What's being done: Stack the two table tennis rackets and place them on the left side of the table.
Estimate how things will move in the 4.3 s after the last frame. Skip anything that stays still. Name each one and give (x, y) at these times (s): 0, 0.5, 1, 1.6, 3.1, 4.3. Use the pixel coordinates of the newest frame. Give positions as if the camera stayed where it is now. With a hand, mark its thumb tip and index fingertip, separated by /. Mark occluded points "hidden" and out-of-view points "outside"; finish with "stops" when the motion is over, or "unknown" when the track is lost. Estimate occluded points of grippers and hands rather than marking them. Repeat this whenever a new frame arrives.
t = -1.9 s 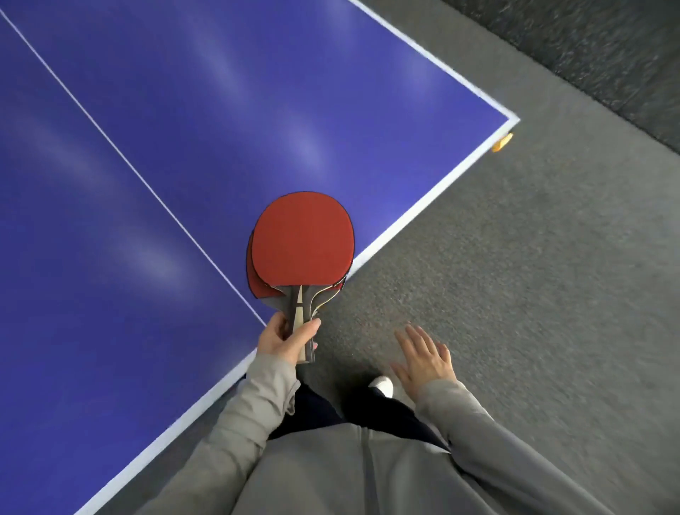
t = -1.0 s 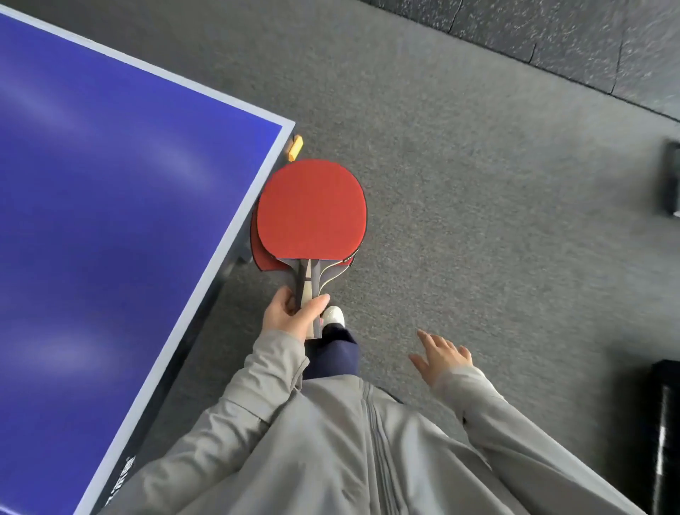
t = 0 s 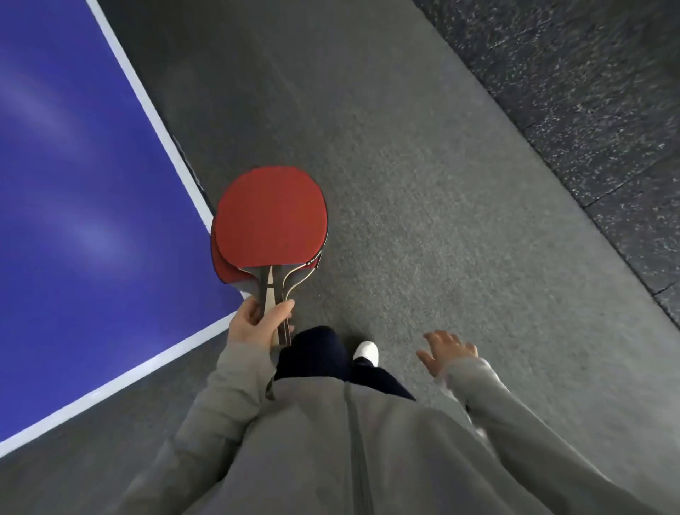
stacked red table tennis rackets: (270, 238) (189, 64) outside outside outside outside
left hand: (288, 302)/(283, 303) (245, 161)/(234, 157) outside/(260, 1) outside outside outside
right hand: (418, 349)/(424, 334) (370, 184)/(369, 173) (377, 63)/(377, 61) outside outside outside

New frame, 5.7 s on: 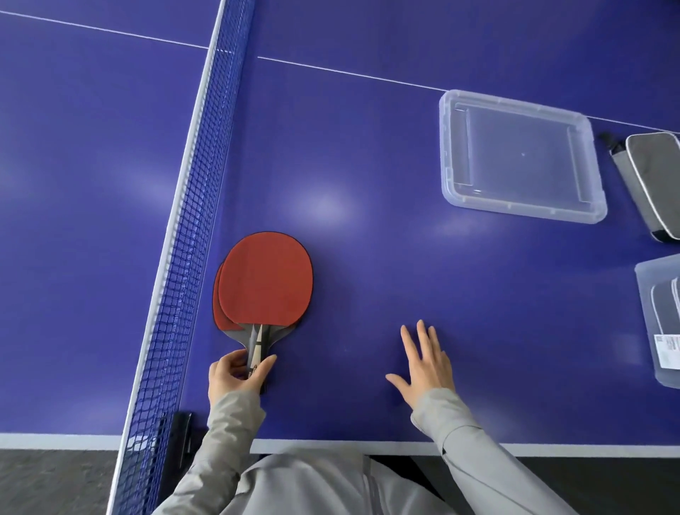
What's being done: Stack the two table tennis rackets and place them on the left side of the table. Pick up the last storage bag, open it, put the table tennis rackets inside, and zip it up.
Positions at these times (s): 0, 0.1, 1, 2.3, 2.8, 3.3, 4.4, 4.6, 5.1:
gray zippered racket bag with white piping: (654, 184) (654, 184) (654, 184) (654, 184) (654, 184) (669, 179) (536, 294) (528, 325) (523, 343)
left hand: (273, 357)/(251, 353) (274, 359)/(250, 353) (564, 500)/(486, 386) outside outside outside (555, 284)/(541, 270) (530, 312)/(530, 295) (526, 326)/(511, 296)
right hand: (388, 370)/(406, 324) (388, 370)/(407, 324) (600, 486)/(637, 452) outside outside outside (652, 249)/(666, 215) (604, 236)/(584, 228) (626, 264)/(642, 268)

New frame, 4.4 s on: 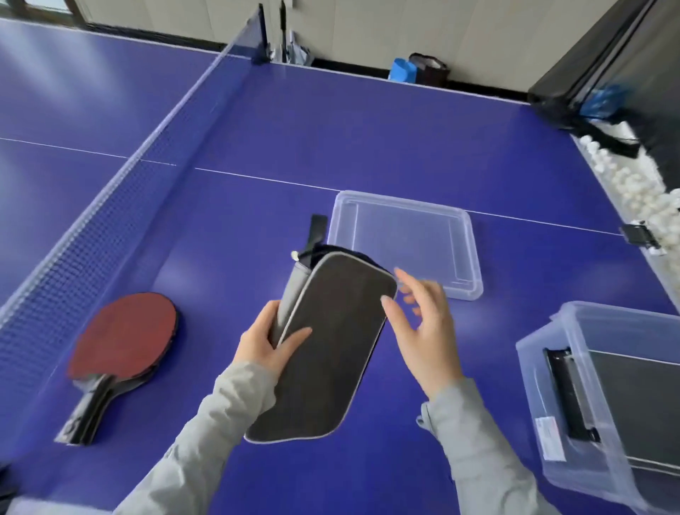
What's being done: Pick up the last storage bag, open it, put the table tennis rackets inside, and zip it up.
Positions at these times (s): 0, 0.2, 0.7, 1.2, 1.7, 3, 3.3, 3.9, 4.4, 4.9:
gray zippered racket bag with white piping: (322, 345) (299, 373) (277, 387) (281, 348) (267, 327) (332, 373) (313, 397) (308, 413) stops
left hand: (314, 330)/(299, 316) (294, 357)/(287, 338) (276, 367)/(271, 339) (238, 315)/(233, 309) (224, 313)/(221, 322) (346, 400)/(333, 346) (233, 408)/(227, 376) (221, 409)/(191, 373) (117, 412)/(77, 418) (119, 407)/(100, 426)
right hand: (385, 298)/(393, 270) (327, 283)/(320, 278) (335, 305)/(334, 305) (369, 369)/(365, 369) (351, 396)/(350, 407) (334, 409)/(337, 386) (391, 411)/(397, 385) (396, 444)/(421, 404) (391, 452)/(417, 410) (391, 452)/(416, 411)

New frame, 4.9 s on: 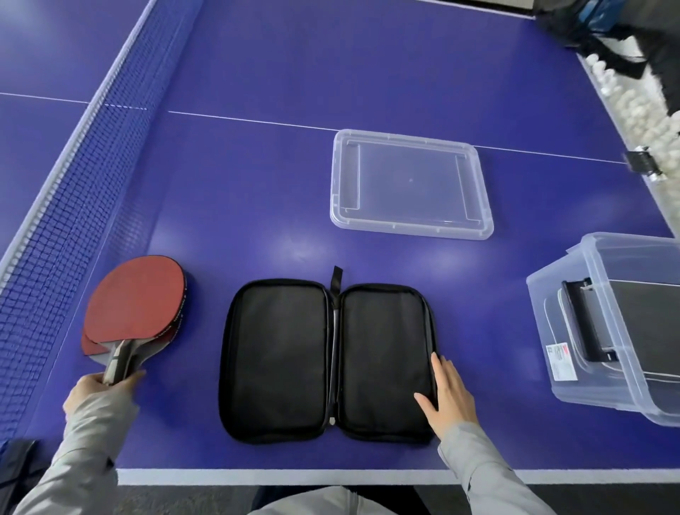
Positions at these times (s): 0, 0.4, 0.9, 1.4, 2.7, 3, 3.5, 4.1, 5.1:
stacked red table tennis rackets: (133, 316) (290, 334) (402, 349) (395, 339) (392, 336) (391, 336) (390, 336) (390, 340) (386, 340)
left hand: (143, 374)/(127, 394) (291, 390)/(280, 400) (403, 399)/(380, 399) (401, 390)/(377, 391) (229, 409)/(223, 388) (245, 413)/(241, 381) (236, 411)/(231, 382) stops
right hand: (416, 387)/(438, 349) (418, 391)/(436, 351) (419, 397)/(434, 355) (420, 397)/(435, 355) (421, 400)/(434, 358) (425, 332)/(439, 316) (417, 334)/(431, 307) (426, 332)/(431, 309) (423, 328)/(427, 308)

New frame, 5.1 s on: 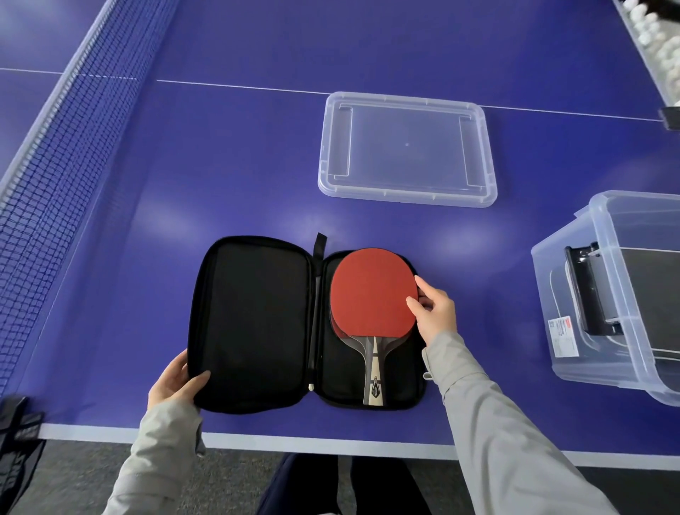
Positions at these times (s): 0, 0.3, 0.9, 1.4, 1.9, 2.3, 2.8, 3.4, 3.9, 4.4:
gray zippered racket bag with white piping: (311, 326) (311, 326) (368, 323) (373, 328) (379, 328) (391, 334) (330, 274) (304, 252) (327, 276) (359, 307)
left hand: (204, 374)/(202, 349) (210, 377)/(207, 347) (398, 404)/(404, 348) (332, 320)/(303, 312) (356, 309)/(337, 317) (370, 314)/(358, 302) (302, 273)/(287, 281) (276, 255)/(257, 264) (288, 275)/(272, 266) (330, 306)/(316, 255)
right hand: (410, 299)/(416, 278) (409, 299)/(415, 278) (407, 307)/(404, 306) (423, 323)/(430, 311) (433, 322)/(429, 301) (442, 318)/(435, 299) (434, 324)/(445, 314) (379, 335)/(394, 350) (445, 283)/(452, 287) (445, 221)/(446, 216)

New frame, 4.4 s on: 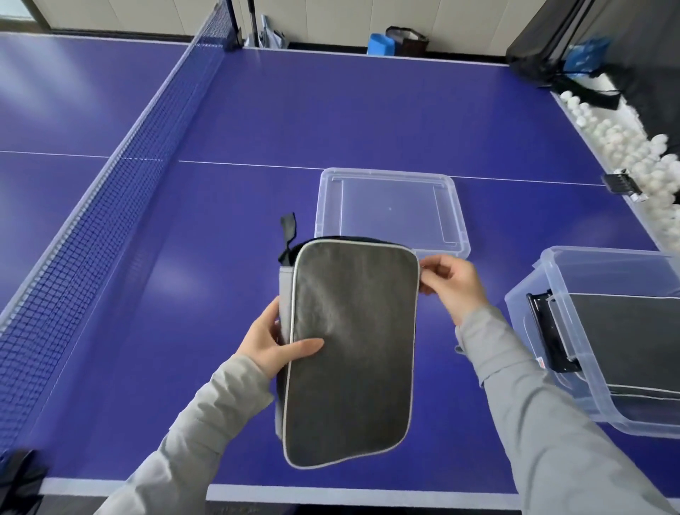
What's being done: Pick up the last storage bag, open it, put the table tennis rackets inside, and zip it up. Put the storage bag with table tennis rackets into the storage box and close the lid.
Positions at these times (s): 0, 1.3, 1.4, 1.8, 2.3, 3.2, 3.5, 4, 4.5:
gray zippered racket bag with white piping: (350, 350) (300, 300) (297, 301) (328, 316) (411, 356) (602, 350) (622, 315) (566, 335) (560, 335)
left hand: (323, 347)/(311, 305) (269, 304)/(258, 305) (270, 305)/(262, 305) (277, 321)/(287, 324) (363, 359)/(350, 323) (628, 403)/(602, 340) (658, 341)/(629, 288) (622, 346)/(573, 308) (633, 354)/(570, 319)
right hand: (418, 274)/(418, 270) (370, 319)/(386, 312) (353, 313)/(372, 309) (375, 335)/(404, 321) (539, 411)/(543, 366) outside outside outside outside

